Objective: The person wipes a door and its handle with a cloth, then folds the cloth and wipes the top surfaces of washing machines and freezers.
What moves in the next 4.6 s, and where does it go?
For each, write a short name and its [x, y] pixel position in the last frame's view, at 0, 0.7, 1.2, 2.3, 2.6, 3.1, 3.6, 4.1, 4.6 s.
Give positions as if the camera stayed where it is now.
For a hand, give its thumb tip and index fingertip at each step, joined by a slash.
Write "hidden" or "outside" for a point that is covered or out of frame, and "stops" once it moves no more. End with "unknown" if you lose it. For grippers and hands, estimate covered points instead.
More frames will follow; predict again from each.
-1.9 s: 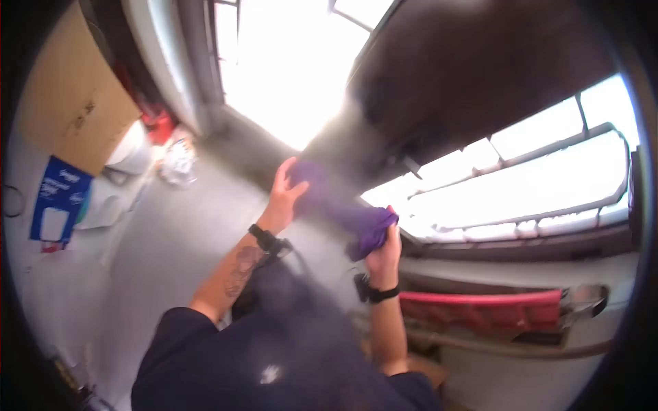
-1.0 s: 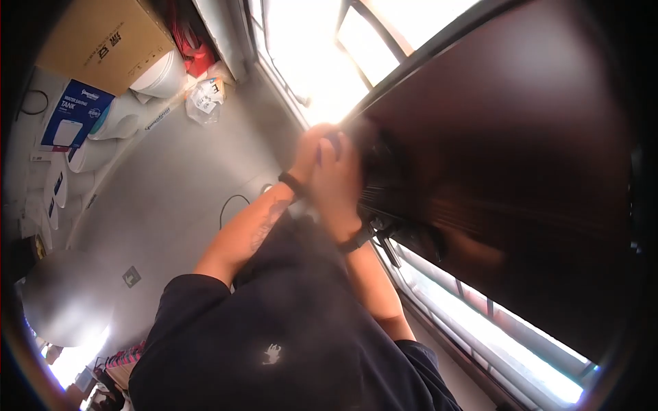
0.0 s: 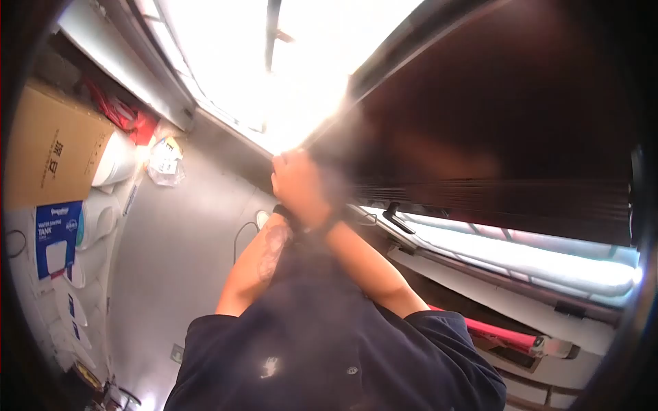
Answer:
purple cloth: [278, 184] [250, 230] [320, 365] [199, 231] [191, 245] [181, 269] [214, 212] [267, 131] outside
dark brown door leaf with window: [288, 67] [265, 92] [215, 394] [215, 394] [215, 394] [39, 267] [73, 117] hidden hidden
left hand: [300, 165]/[298, 154] [217, 218]/[208, 206] [264, 385]/[257, 380] [187, 248]/[180, 236] [156, 238]/[147, 231] [146, 211]/[147, 212] [205, 154]/[197, 164] [285, 69]/[281, 84] outside
right hand: [276, 176]/[279, 165] [254, 287]/[243, 281] [334, 357]/[340, 368] [182, 269]/[175, 270] [174, 272]/[166, 278] [189, 266]/[176, 281] [199, 234]/[186, 249] [234, 179]/[220, 201] [320, 16]/[318, 28]

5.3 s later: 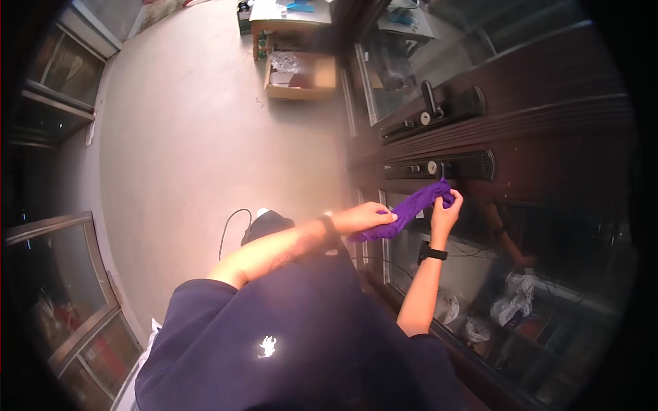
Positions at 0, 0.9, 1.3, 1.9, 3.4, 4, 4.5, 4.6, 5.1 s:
purple cloth: [407, 211] [91, 152] [51, 181] [24, 128] hidden hidden hidden hidden hidden
metal-framed glass door: hidden hidden [25, 136] [25, 136] hidden hidden [39, 308] stops
left hand: [395, 217]/[391, 224] [78, 184]/[83, 184] [54, 216]/[59, 215] [29, 148]/[31, 145] unknown
right hand: [440, 195]/[450, 190] [102, 115]/[105, 110] [48, 145]/[49, 147] unknown

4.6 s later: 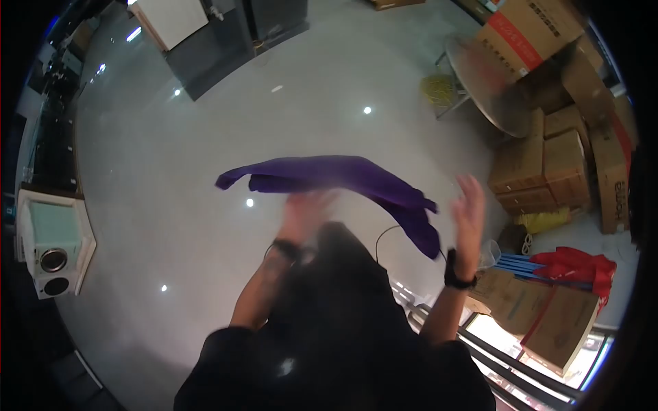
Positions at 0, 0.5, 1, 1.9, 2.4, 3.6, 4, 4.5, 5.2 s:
purple cloth: [334, 175] [202, 76] [134, 79] [70, 101] [55, 128] [40, 134] [36, 142] [24, 149] [35, 157]
left hand: [309, 190]/[322, 180] [204, 69]/[209, 67] [130, 82]/[126, 81] [61, 119]/[67, 114] [46, 142]/[48, 136] [36, 147]/[36, 147] [32, 152]/[33, 153] [22, 163]/[21, 166] [35, 158]/[35, 161]
right hand: [455, 200]/[469, 177] [213, 79]/[210, 70] [140, 68]/[140, 64] [75, 81]/[77, 83] [63, 107]/[65, 106] [43, 116]/[44, 116] [40, 130]/[40, 132] [24, 141]/[24, 142] [39, 140]/[39, 140]

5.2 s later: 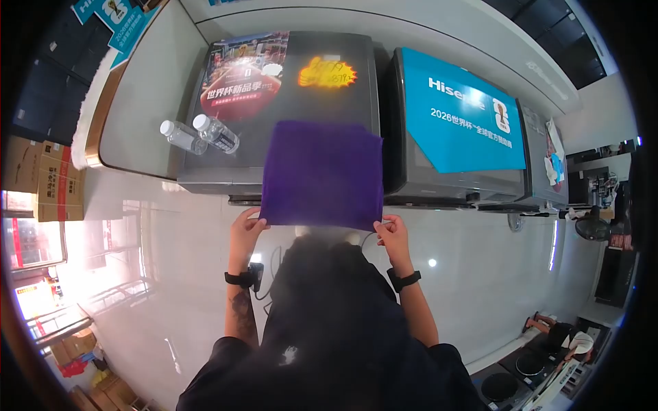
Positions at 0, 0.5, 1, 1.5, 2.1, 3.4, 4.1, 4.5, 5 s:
purple cloth: [324, 177] [326, 156] [320, 187] [348, 81] [342, 149] [170, 265] [103, 256] [74, 224] [60, 162]
left hand: [263, 219]/[261, 208] [236, 159]/[239, 145] [220, 218]/[222, 208] [216, 112]/[219, 92] [294, 196]/[289, 188] [144, 295]/[141, 294] [101, 284]/[100, 284] [74, 253]/[76, 252] [58, 185]/[62, 181]
right hand: [377, 224]/[382, 218] [419, 167]/[426, 160] [415, 213]/[425, 206] [469, 106]/[477, 101] [396, 197]/[400, 192] [181, 211]/[184, 199] [98, 220]/[97, 214] [71, 195]/[72, 191] [59, 141]/[60, 138]

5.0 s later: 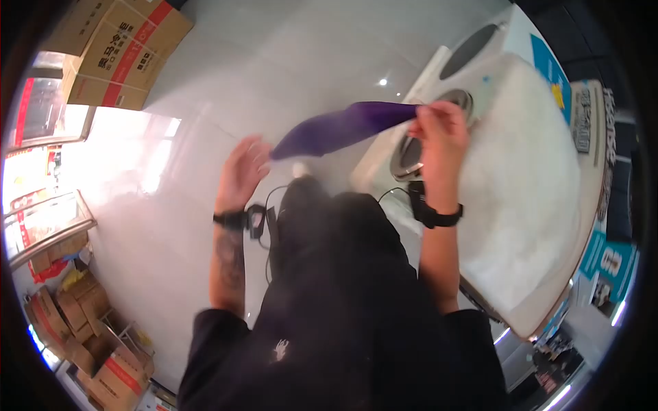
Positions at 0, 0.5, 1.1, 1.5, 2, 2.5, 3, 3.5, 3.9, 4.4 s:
purple cloth: [342, 128] [412, 5] outside outside outside [560, 21] [593, 79] [615, 124] [619, 159] [625, 199]
left hand: [242, 146]/[258, 137] outside outside outside outside [561, 15]/[561, 18] [601, 85]/[601, 90] [621, 138]/[619, 143] [622, 177]/[620, 181] [625, 209]/[624, 214]
right hand: [425, 107]/[432, 101] [472, 21]/[475, 21] outside outside outside/[536, 0] [565, 37]/[565, 38] [590, 81]/[590, 84] [612, 118]/[615, 120] [616, 148]/[618, 151] [625, 185]/[625, 188]

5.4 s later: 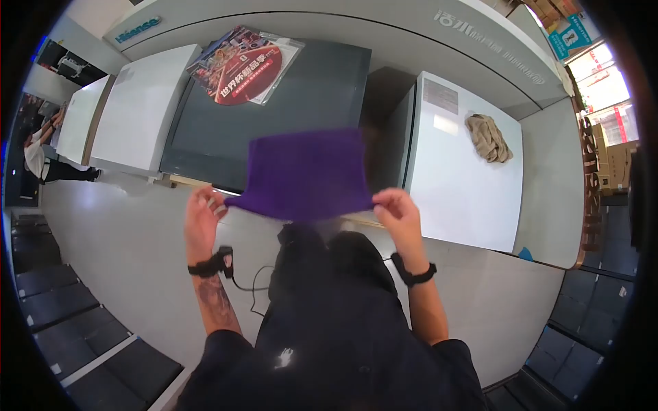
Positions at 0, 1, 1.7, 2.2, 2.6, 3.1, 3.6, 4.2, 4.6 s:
purple cloth: [305, 175] [268, 173] [252, 173] [270, 155] [274, 155] [284, 176] [296, 164] [303, 159] [316, 117]
left hand: [201, 202]/[207, 186] [197, 201]/[203, 197] [182, 175]/[191, 171] [221, 143]/[221, 125] [267, 161]/[266, 135] [269, 187]/[269, 160] [289, 173]/[286, 147] [297, 171]/[298, 142] [314, 128]/[312, 103]
right hand: [378, 206]/[381, 196] [325, 230]/[329, 216] [324, 204]/[339, 187] [330, 159]/[337, 146] [286, 160]/[291, 139] [290, 188]/[300, 166] [311, 170]/[322, 146] [318, 175]/[329, 149] [330, 130]/[344, 109]

